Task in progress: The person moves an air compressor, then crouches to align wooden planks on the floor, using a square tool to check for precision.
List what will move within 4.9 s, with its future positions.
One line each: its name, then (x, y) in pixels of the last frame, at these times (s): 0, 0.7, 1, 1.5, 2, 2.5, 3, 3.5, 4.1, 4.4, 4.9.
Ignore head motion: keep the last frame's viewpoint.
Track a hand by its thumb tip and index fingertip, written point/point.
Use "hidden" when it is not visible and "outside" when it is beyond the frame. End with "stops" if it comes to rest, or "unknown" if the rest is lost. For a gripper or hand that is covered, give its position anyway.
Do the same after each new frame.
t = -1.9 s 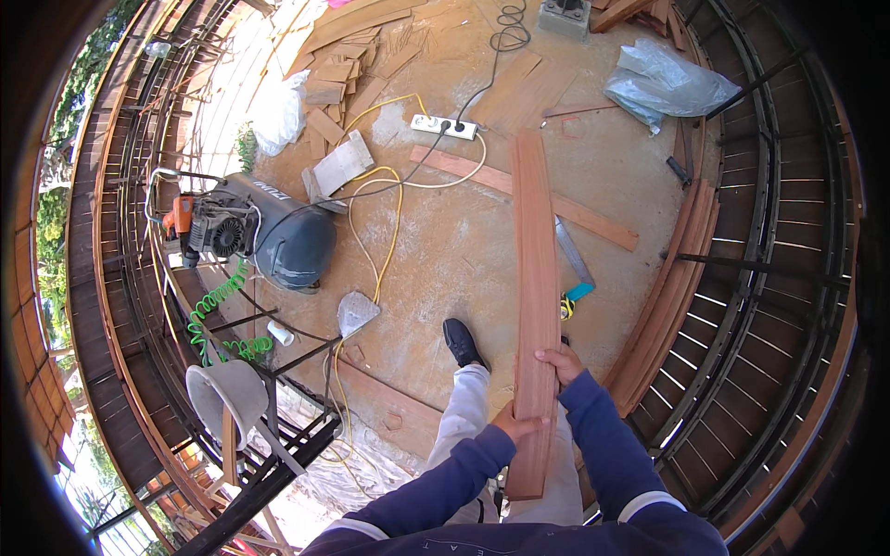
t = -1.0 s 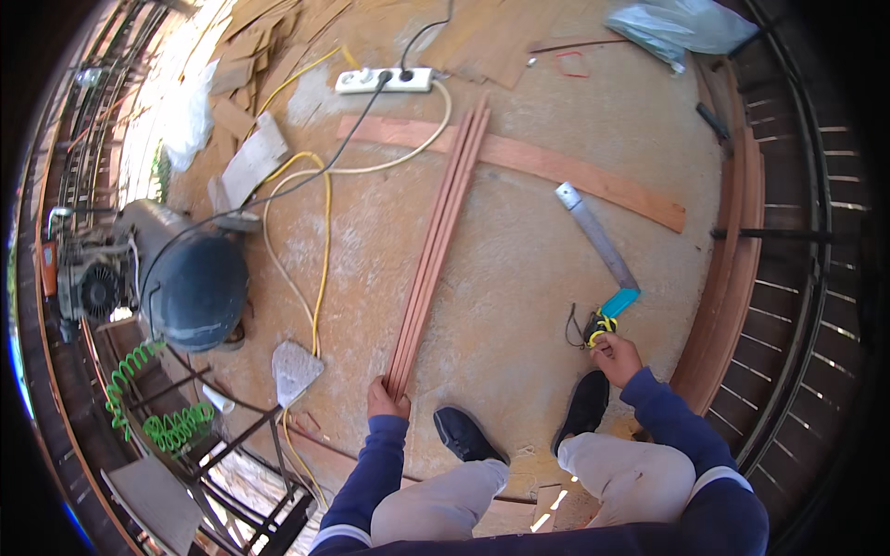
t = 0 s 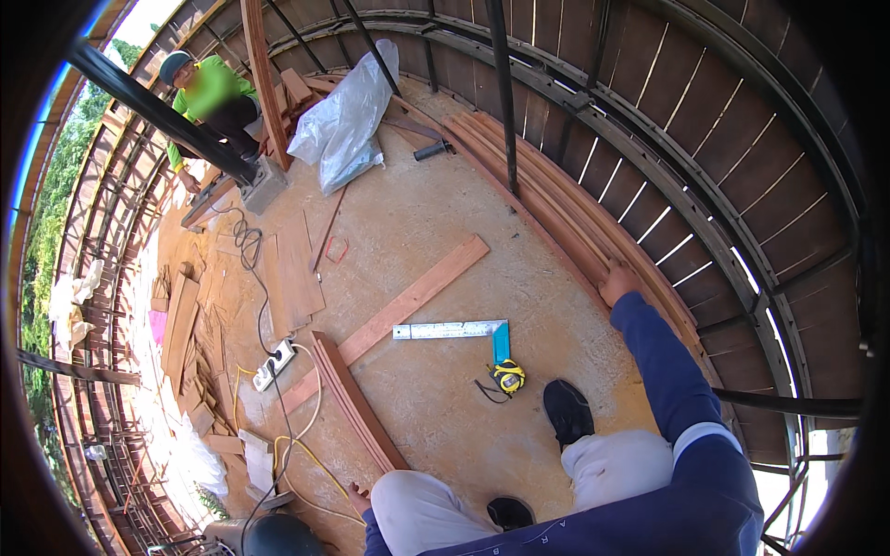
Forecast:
bundle of reddish wooden planks: (353, 406) (353, 406) (353, 406) (353, 406) (353, 406) (353, 406) (367, 455) (364, 422) (363, 415) stops
bundle of reddish wooden planks: (584, 229) (573, 174) (587, 156) (542, 208) (345, 396) (392, 409) (392, 437) (384, 411) (378, 407) stops
bundle of reddish wooden planks: hidden hidden hidden hidden hidden hidden (569, 212) (569, 212) (593, 215) (590, 214) (594, 193)
left hand: (356, 483)/(352, 480) (349, 467)/(330, 458) (467, 375)/(444, 341) (462, 400)/(441, 371) (384, 507)/(367, 504) (453, 491)/(434, 491) (438, 484)/(394, 483) (441, 484)/(398, 483) (425, 480)/(388, 481) (425, 479)/(390, 481) (416, 473)/(385, 476)
right hand: (601, 286)/(614, 264) (609, 270)/(621, 258) (577, 330)/(587, 308) (489, 406)/(474, 377) (514, 396)/(503, 378) (410, 460)/(415, 425) (406, 455)/(401, 424) (451, 405)/(437, 391) (612, 274)/(623, 251) (614, 268)/(625, 251) (615, 276)/(621, 266)

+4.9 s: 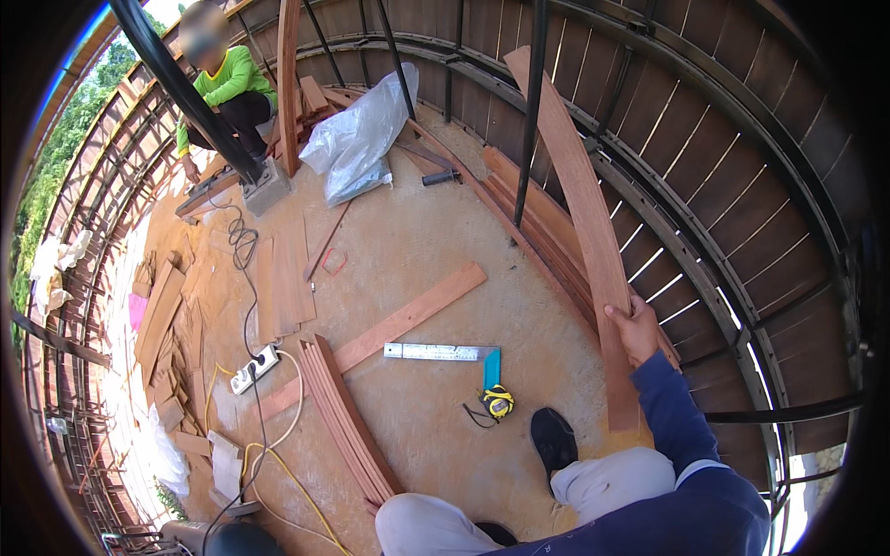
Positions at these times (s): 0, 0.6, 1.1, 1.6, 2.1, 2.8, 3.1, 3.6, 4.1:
bundle of reddish wooden planks: (337, 428) (345, 457) (345, 457) (364, 466) (363, 454) (351, 439) (354, 427) (352, 440) (353, 446)
bundle of reddish wooden planks: (352, 421) (362, 448) (362, 448) (374, 461) (374, 449) (362, 434) (365, 422) (363, 436) (363, 441)
bundle of reddish wooden planks: (594, 229) (592, 220) (364, 360) (386, 455) (383, 445) (375, 428) (377, 415) (374, 430) (372, 437)
steel try square with teal handle: (451, 353) (451, 353) (451, 353) (451, 353) (451, 353) (462, 341) (460, 335) (319, 309) (313, 331)
left hand: (391, 493)/(358, 494) (517, 396)/(503, 368) (389, 481)/(372, 472) (420, 499)/(386, 485) (415, 491)/(366, 485) (391, 453)/(346, 443) (394, 448)/(348, 439) (393, 455)/(350, 446) (394, 458)/(350, 448)
right hand: (609, 307)/(614, 298) (477, 444)/(464, 422) (384, 443)/(383, 418) (395, 470)/(402, 459) (462, 388)/(462, 367) (500, 357)/(515, 344) (506, 339)/(507, 330) (354, 305)/(355, 305) (335, 308)/(335, 310)

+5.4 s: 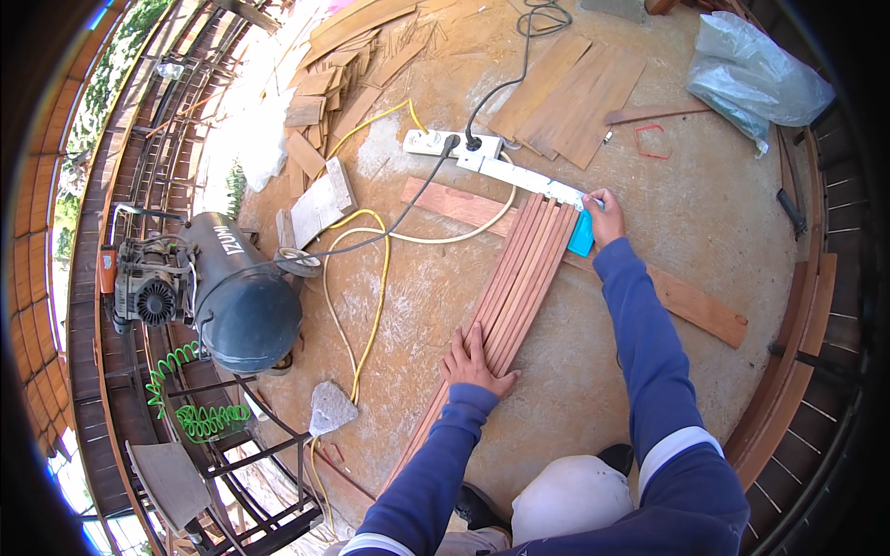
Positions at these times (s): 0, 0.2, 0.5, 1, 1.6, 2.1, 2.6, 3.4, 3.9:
bundle of reddish wooden planks: (476, 320) (476, 319) (477, 316) (473, 320) (472, 322) (475, 324) (473, 323) (482, 301) (486, 305)
bundle of reddish wooden planks: (491, 327) (491, 327) (492, 323) (488, 328) (487, 329) (490, 331) (489, 330) (500, 308) (501, 311)
bundle of reddish wooden planks: (506, 334) (507, 334) (508, 330) (504, 335) (503, 336) (505, 337) (505, 337) (515, 314) (518, 317)
steel try square with teal handle: (542, 185) (531, 188) (534, 189) (527, 191) (527, 191) (526, 190) (528, 192) (561, 167) (539, 156)
left hand: (514, 374)/(473, 325) (512, 373)/(473, 325) (511, 371)/(472, 325) (514, 380)/(465, 335) (510, 387)/(463, 341) (510, 376)/(479, 338) (510, 375)/(481, 338) (488, 398)/(457, 347) (505, 389)/(466, 344)
right hand: (583, 196)/(587, 200) (581, 202)/(585, 207) (581, 205)/(586, 210) (580, 201)/(584, 205) (579, 202)/(582, 207) (578, 202)/(581, 208) (577, 207)/(581, 212) (607, 203)/(606, 208) (591, 165)/(589, 167)

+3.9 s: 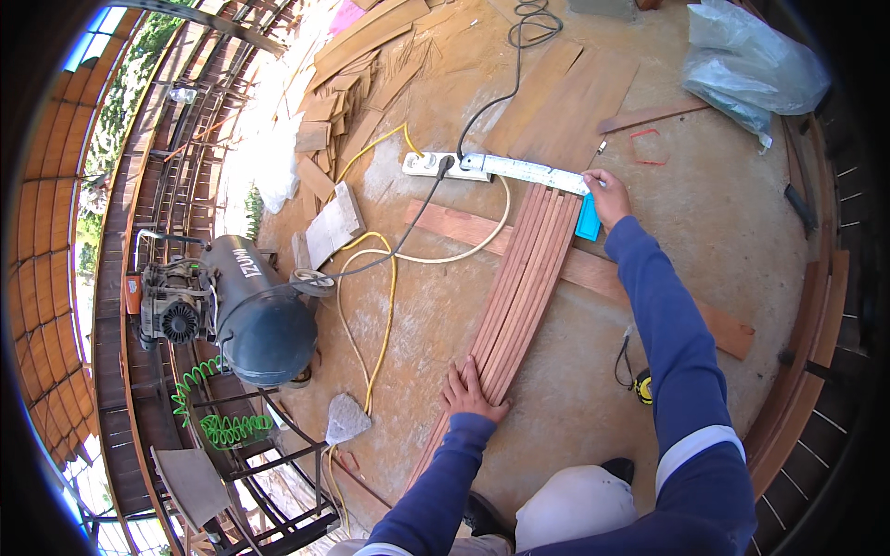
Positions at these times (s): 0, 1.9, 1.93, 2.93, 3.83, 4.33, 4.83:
bundle of reddish wooden planks: (487, 322) (485, 325) (484, 325) (485, 325) (486, 324) (489, 316) (508, 267)
bundle of reddish wooden planks: (502, 328) (501, 331) (501, 331) (501, 330) (502, 330) (505, 322) (526, 275)
bundle of reddish wooden planks: (519, 334) (517, 338) (517, 338) (518, 338) (519, 337) (523, 330) (544, 283)
steel try square with teal handle: (535, 172) (536, 179) (535, 179) (538, 179) (535, 182) (542, 184) (603, 174)
left hand: (506, 403)/(467, 360) (513, 401)/(465, 361) (513, 402)/(465, 361) (510, 401)/(465, 361) (510, 398)/(464, 359) (516, 375)/(469, 336) (546, 310)/(502, 264)
right hand: (586, 178)/(585, 180) (584, 188)/(583, 188) (585, 187)/(583, 187) (582, 187)/(580, 188) (580, 188)/(578, 189) (578, 192)/(578, 189) (646, 196)/(648, 190)

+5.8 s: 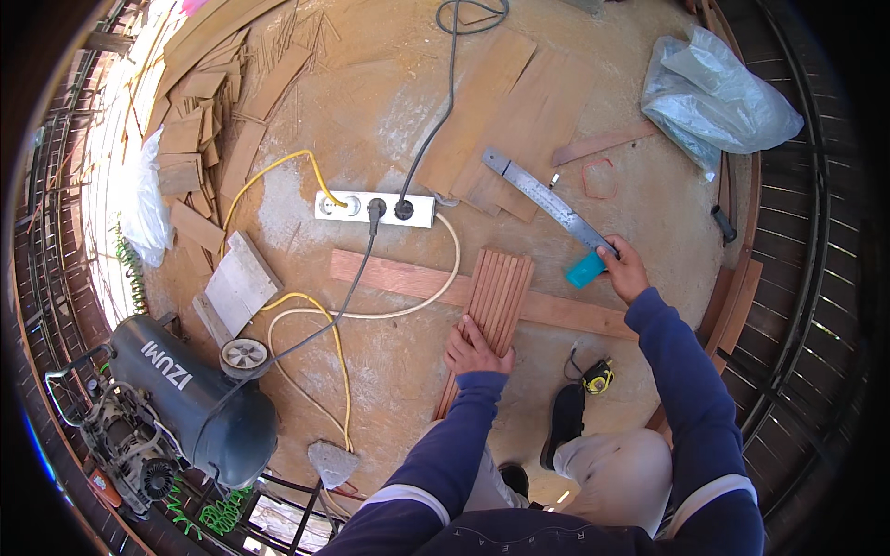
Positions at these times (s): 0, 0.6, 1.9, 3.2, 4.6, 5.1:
bundle of reddish wooden planks: (470, 320) (442, 397) (441, 406) (473, 315) stops
bundle of reddish wooden planks: (487, 325) (454, 401) (456, 412) (491, 320) stops
bundle of reddish wooden planks: (503, 331) (468, 406) (470, 418) (508, 324) stops
steel try square with teal handle: (559, 210) (560, 181) (595, 237) (510, 175) (517, 191) (530, 187)
left hand: (507, 347)/(466, 316) (515, 332)/(468, 302) (492, 389)/(446, 377) (510, 336)/(466, 313) stops
right hand: (600, 248)/(598, 251) (594, 218)/(598, 200) (641, 251)/(643, 239) (525, 216)/(518, 210) (516, 213)/(510, 208) (535, 214)/(529, 209)

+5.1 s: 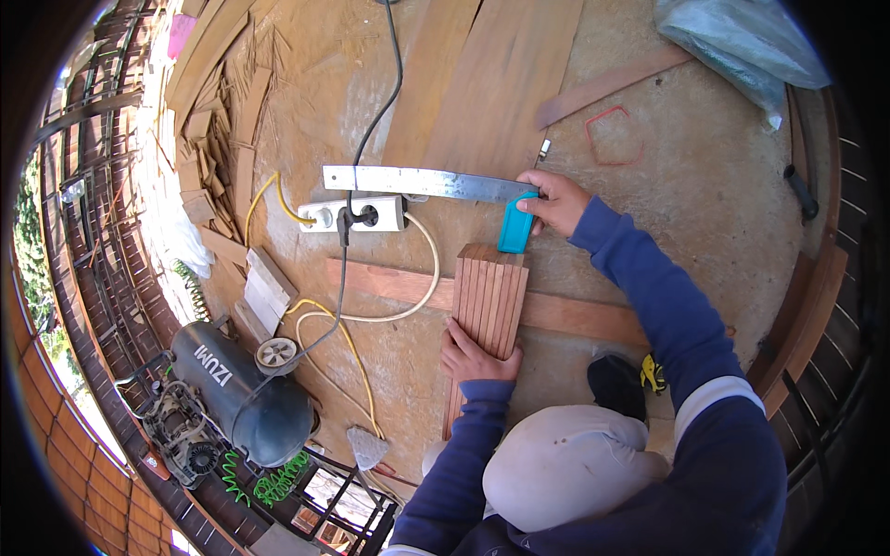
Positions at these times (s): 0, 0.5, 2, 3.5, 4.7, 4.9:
steel try square with teal handle: (448, 183) (517, 152) (653, 263) stops
short thin wood offcut: (612, 83) (612, 83) (599, 76) (493, 225) (502, 232) (505, 240)
right hand: (520, 198)/(515, 191) (583, 198)/(576, 188) (611, 91)/(596, 60) (512, 233)/(490, 214) (524, 229)/(501, 213) (524, 234)/(502, 220)

